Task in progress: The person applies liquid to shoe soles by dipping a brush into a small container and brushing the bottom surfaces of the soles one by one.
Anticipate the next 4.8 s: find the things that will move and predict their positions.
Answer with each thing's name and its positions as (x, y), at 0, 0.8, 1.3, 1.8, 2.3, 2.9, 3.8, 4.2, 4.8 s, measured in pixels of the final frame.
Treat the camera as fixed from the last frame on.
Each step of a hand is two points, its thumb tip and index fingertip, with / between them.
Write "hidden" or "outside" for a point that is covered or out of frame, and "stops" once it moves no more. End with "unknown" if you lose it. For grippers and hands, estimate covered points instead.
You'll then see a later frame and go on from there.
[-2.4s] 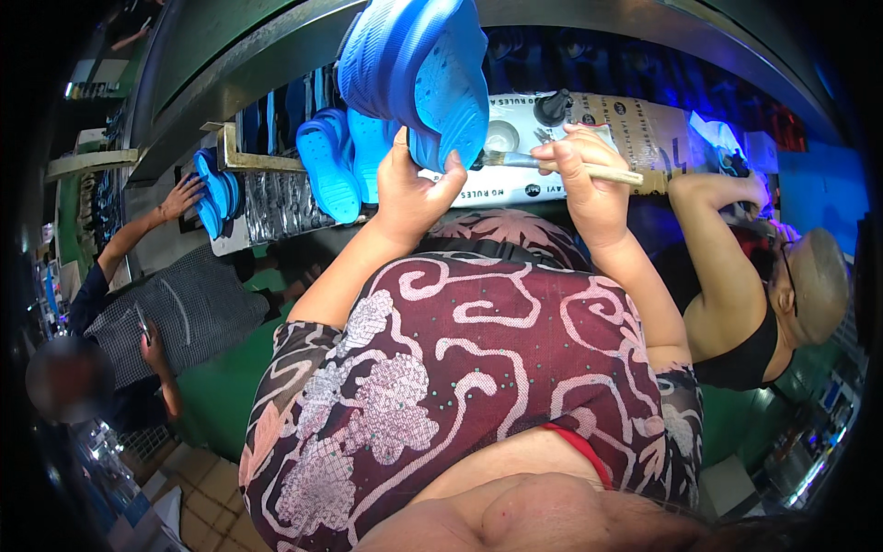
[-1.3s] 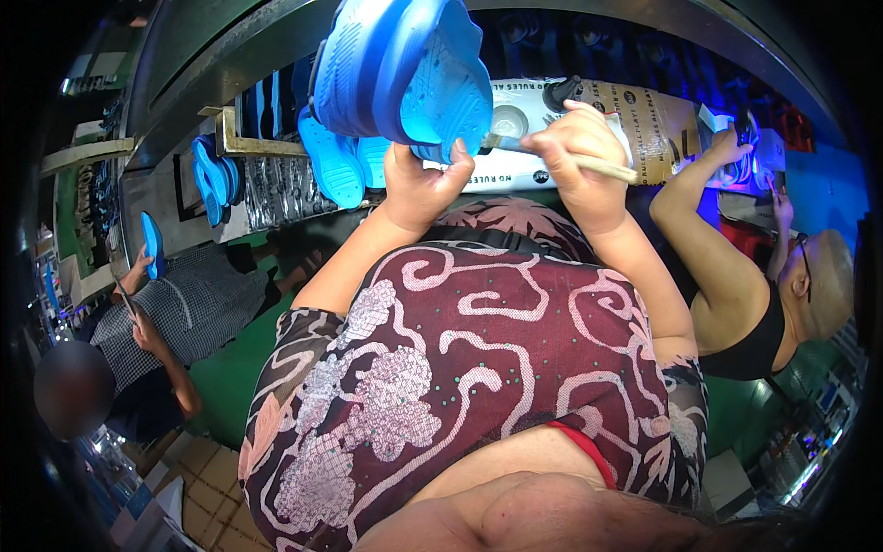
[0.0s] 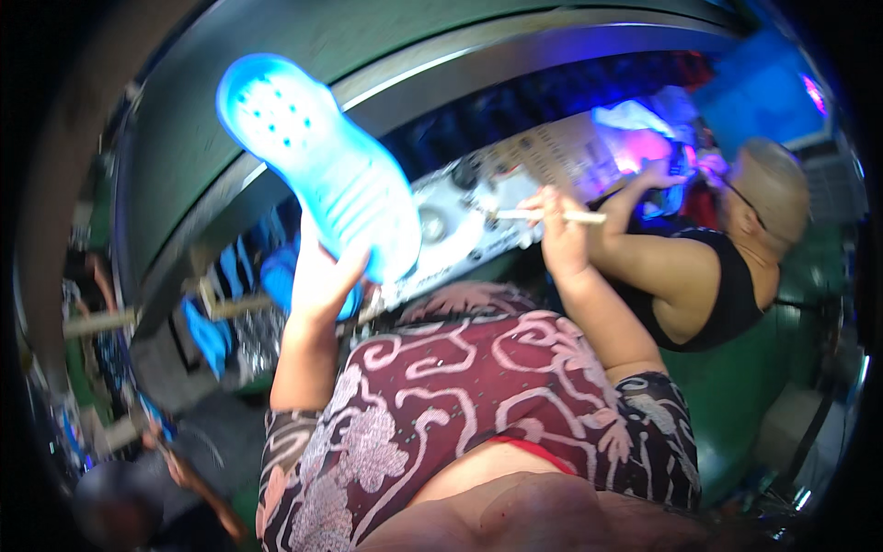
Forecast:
wooden-handled brush: (545, 215) (551, 246) (491, 213) (461, 212) (491, 201) (481, 237) (461, 259) (460, 269) (489, 269)
blue shoe sole: (280, 280) (280, 280) (280, 280) (296, 306) (257, 316) (309, 229) (309, 251) (318, 253) (387, 244)
left hand: (367, 242)/(331, 184) (411, 173)/(409, 158) (312, 330)/(304, 327) (318, 325)/(311, 328) (310, 334)/(314, 322) (379, 259)/(373, 242) (385, 276)/(367, 259) (384, 274)/(362, 257) (395, 262)/(363, 235)
right hand: (548, 190)/(526, 209) (551, 226)/(537, 242) (466, 210)/(468, 221) (447, 215)/(452, 213) (491, 184)/(482, 200) (456, 223)/(454, 233) (431, 257)/(446, 255) (430, 266)/(444, 269) (437, 260)/(455, 260)

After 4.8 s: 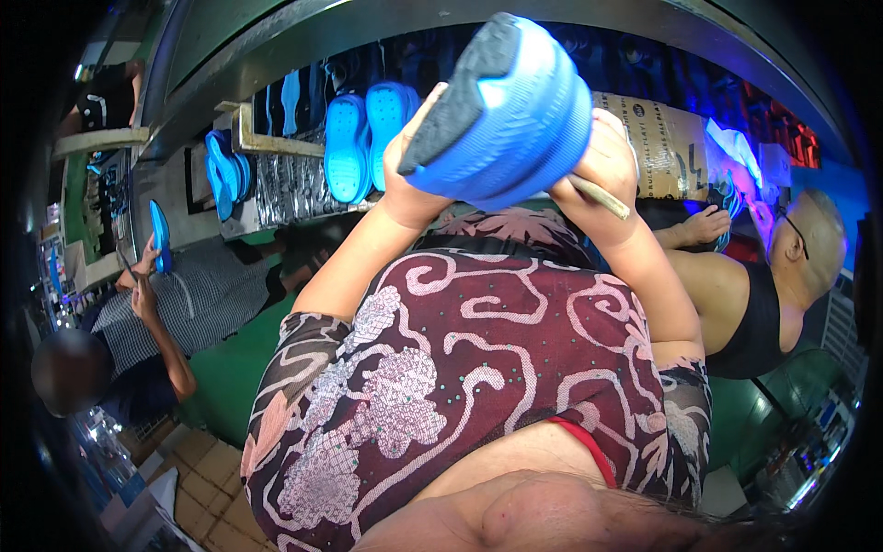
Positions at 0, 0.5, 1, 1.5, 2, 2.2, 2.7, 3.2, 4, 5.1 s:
wooden-handled brush: (586, 189) (650, 221) (625, 181) (579, 136) (531, 129) (522, 129) (540, 131) (479, 125) (477, 127) (549, 121)
blue shoe sole: (499, 113) (627, 69) hidden hidden hidden hidden hidden hidden hidden hidden
blue shoe sole: (388, 131) (388, 131) (388, 131) (388, 131) (388, 131) (388, 131) (302, 131) (289, 48) (312, 40) (283, 9)
left hand: (478, 143)/(461, 100) (610, 100)/(618, 88) outside/(647, 8) (340, 167)/(325, 144) (332, 166)/(323, 159) (334, 161)/(322, 155) (334, 173)/(343, 166) (383, 130)/(370, 105) (395, 127)/(390, 105) (393, 105)/(374, 64)
right hand: (538, 156)/(554, 165) (646, 189)/(631, 197) (628, 159)/(613, 168) (560, 113)/(547, 129) (527, 102)/(514, 123) (518, 103)/(506, 124) (535, 104)/(521, 126) (452, 106)/(458, 123) (447, 117)/(463, 123) (521, 90)/(520, 116)

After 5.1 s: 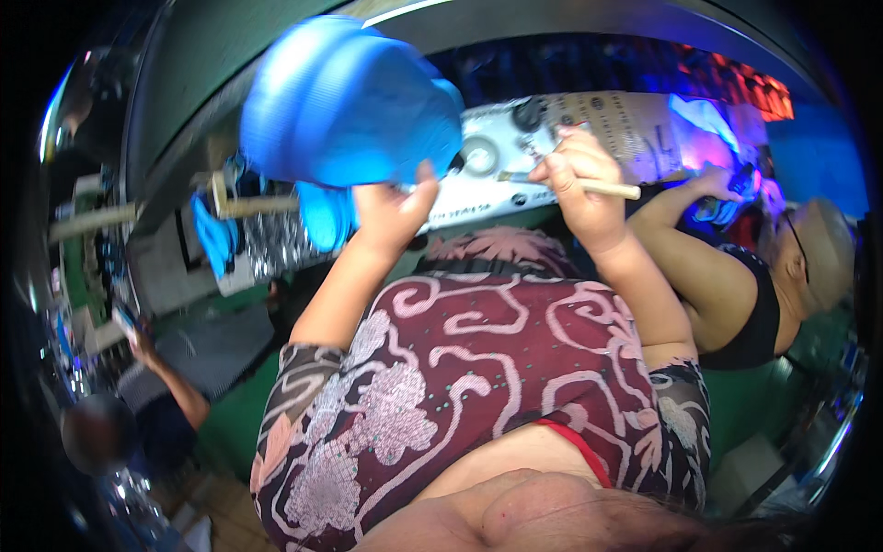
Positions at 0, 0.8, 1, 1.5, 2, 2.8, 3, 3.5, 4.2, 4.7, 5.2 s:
wooden-handled brush: (568, 182) (615, 209) (603, 202) (517, 175) (506, 178) (537, 180) (547, 177) (524, 192) (524, 190) (614, 202) (616, 214)
blue shoe sole: (324, 214) (324, 214) (324, 214) (303, 197) (262, 244) (382, 112) (391, 115) (390, 119) (384, 120) (423, 77) hidden
left hand: (427, 168)/(406, 130) outside/(655, 1) (413, 103)/(418, 91) (309, 211)/(299, 206) (318, 212)/(306, 200) (426, 177)/(394, 148) (430, 181)/(392, 140) (427, 183)/(392, 142) (430, 179)/(389, 143) (417, 171)/(409, 114) outside
right hand: (545, 157)/(543, 177) (620, 184)/(599, 198) (600, 179)/(583, 190) (508, 157)/(498, 173) (519, 150)/(505, 168) (515, 163)/(517, 175) (524, 159)/(526, 173) (503, 181)/(508, 187) (502, 174)/(508, 185) (597, 173)/(578, 189) (613, 192)/(599, 202)

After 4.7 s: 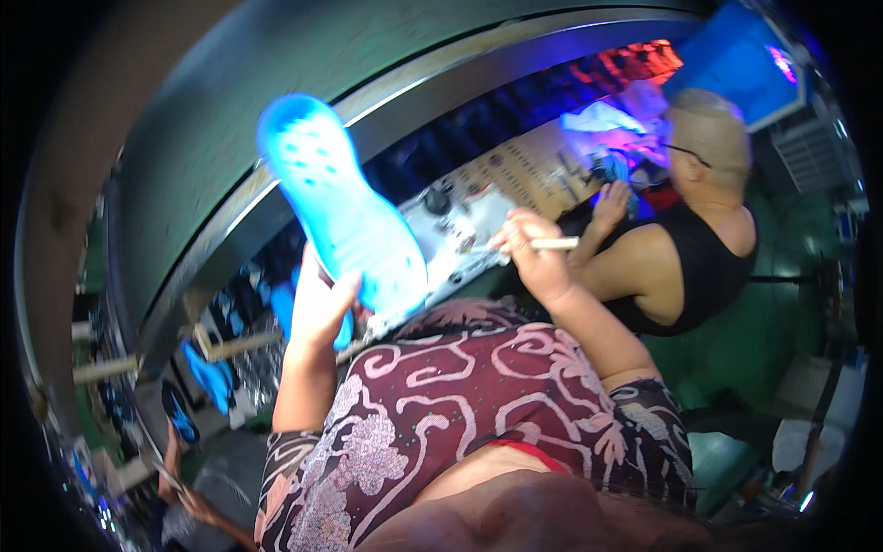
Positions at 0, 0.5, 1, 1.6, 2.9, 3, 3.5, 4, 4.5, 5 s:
wooden-handled brush: (533, 244) (546, 252) (496, 245) (460, 251) (392, 274) (397, 268) (395, 273) (390, 277) (400, 275) (483, 250)
blue shoe sole: (342, 207) outside hidden hidden hidden hidden hidden hidden hidden hidden
blue shoe sole: (310, 293) (310, 293) (310, 293) (309, 304) (258, 272) (255, 273) (258, 276) (263, 275) (250, 278) (279, 196)
left hand: (363, 272)/(349, 227) outside/(539, 0) (321, 310)/(305, 295) (319, 325)/(326, 324) (344, 295)/(325, 276) (342, 294)/(323, 277) (342, 293)/(327, 280) (343, 289)/(328, 274) (335, 277)/(301, 250) (328, 270)/(332, 222)
right hand: (509, 227)/(501, 246) (537, 234)/(529, 247) (483, 233)/(475, 249) (445, 239)/(441, 256) (367, 271)/(379, 276) (370, 269)/(382, 271) (369, 276)/(381, 280) (369, 269)/(380, 276) (374, 271)/(384, 275) (474, 231)/(467, 250)

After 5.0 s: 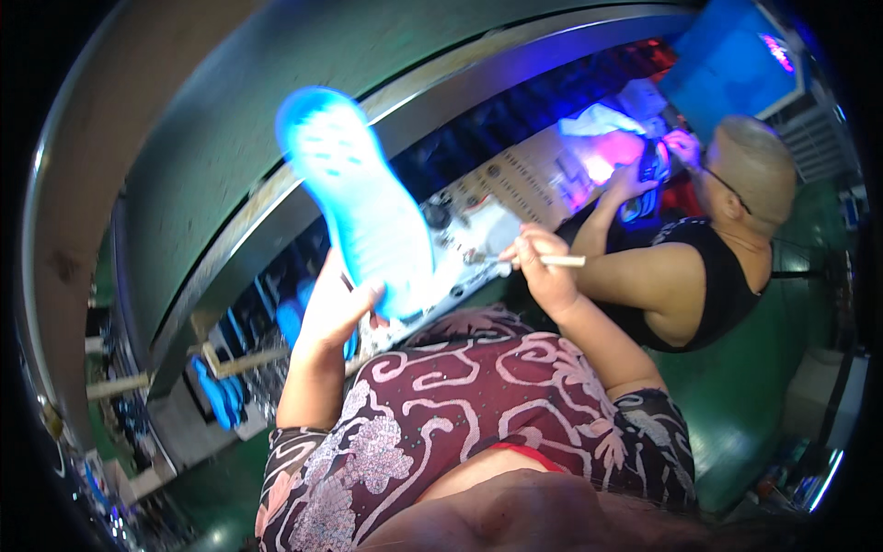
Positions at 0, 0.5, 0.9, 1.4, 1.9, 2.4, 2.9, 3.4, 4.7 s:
wooden-handled brush: (527, 258) (548, 263) (515, 255) (479, 243) (480, 244) (449, 254) (437, 267) (421, 259) (435, 296)
blue shoe sole: (356, 200) outside hidden hidden hidden hidden hidden hidden hidden
blue shoe sole: (291, 323) (291, 323) (291, 323) (276, 354) (277, 355) (245, 358) (291, 285) (334, 270) (340, 276)
left hand: (386, 277)/(379, 227) (507, 2)/(511, 9) (296, 312)/(288, 303) (306, 354)/(296, 355) (319, 344)/(322, 344) (342, 323)/(329, 311) (367, 301)/(355, 289) (380, 305)/(351, 275) (381, 303)/(350, 285)
right hand: (520, 239)/(509, 257) (540, 243)/(530, 257) (504, 237)/(494, 253) (467, 222)/(462, 243) (469, 225)/(463, 246) (434, 238)/(431, 258) (409, 267)/(421, 273) (387, 261)/(413, 262) (402, 294)/(418, 294)

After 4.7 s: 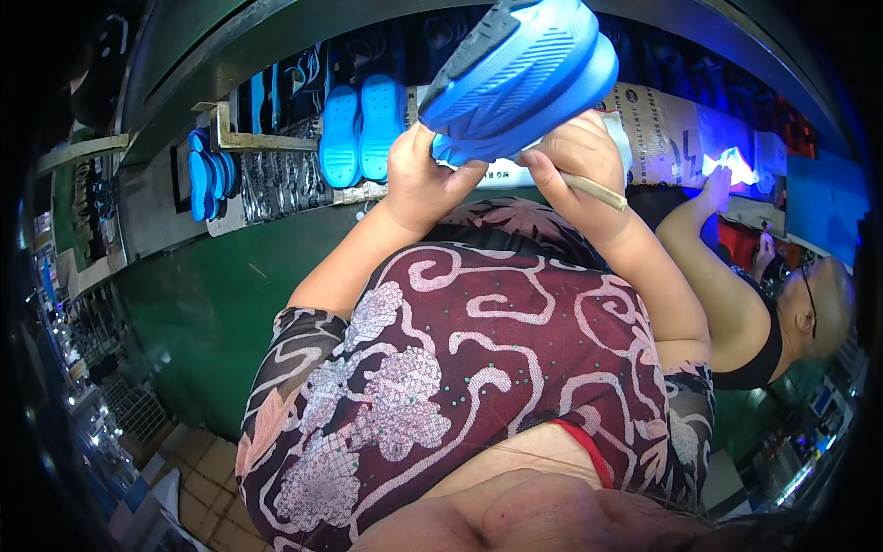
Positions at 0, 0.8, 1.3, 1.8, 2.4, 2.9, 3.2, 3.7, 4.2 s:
wooden-handled brush: (563, 178) (595, 161) (615, 156) (650, 208) (626, 197) (577, 148) (603, 156) (531, 105) (525, 103)
blue shoe sole: (517, 80) (520, 81) (518, 80) (678, 114) hidden hidden hidden hidden hidden
blue shoe sole: (382, 127) (382, 127) (382, 127) (382, 127) (382, 127) (382, 127) (382, 127) (343, 121) (271, 165)
left hand: (484, 148)/(467, 107) (479, 154)/(466, 101) (475, 156)/(467, 117) (603, 139)/(624, 101) (521, 39)/(531, 33) (349, 138)/(336, 121) (344, 147)/(329, 137) (340, 166)/(344, 166) (339, 203)/(326, 189)
right hand: (530, 152)/(541, 164) (552, 130)/(552, 152) (590, 121)/(582, 141) (644, 176)/(627, 184) (627, 169)/(610, 175) (558, 121)/(541, 140) (594, 136)/(574, 146) (512, 97)/(514, 102) (505, 101)/(509, 103)

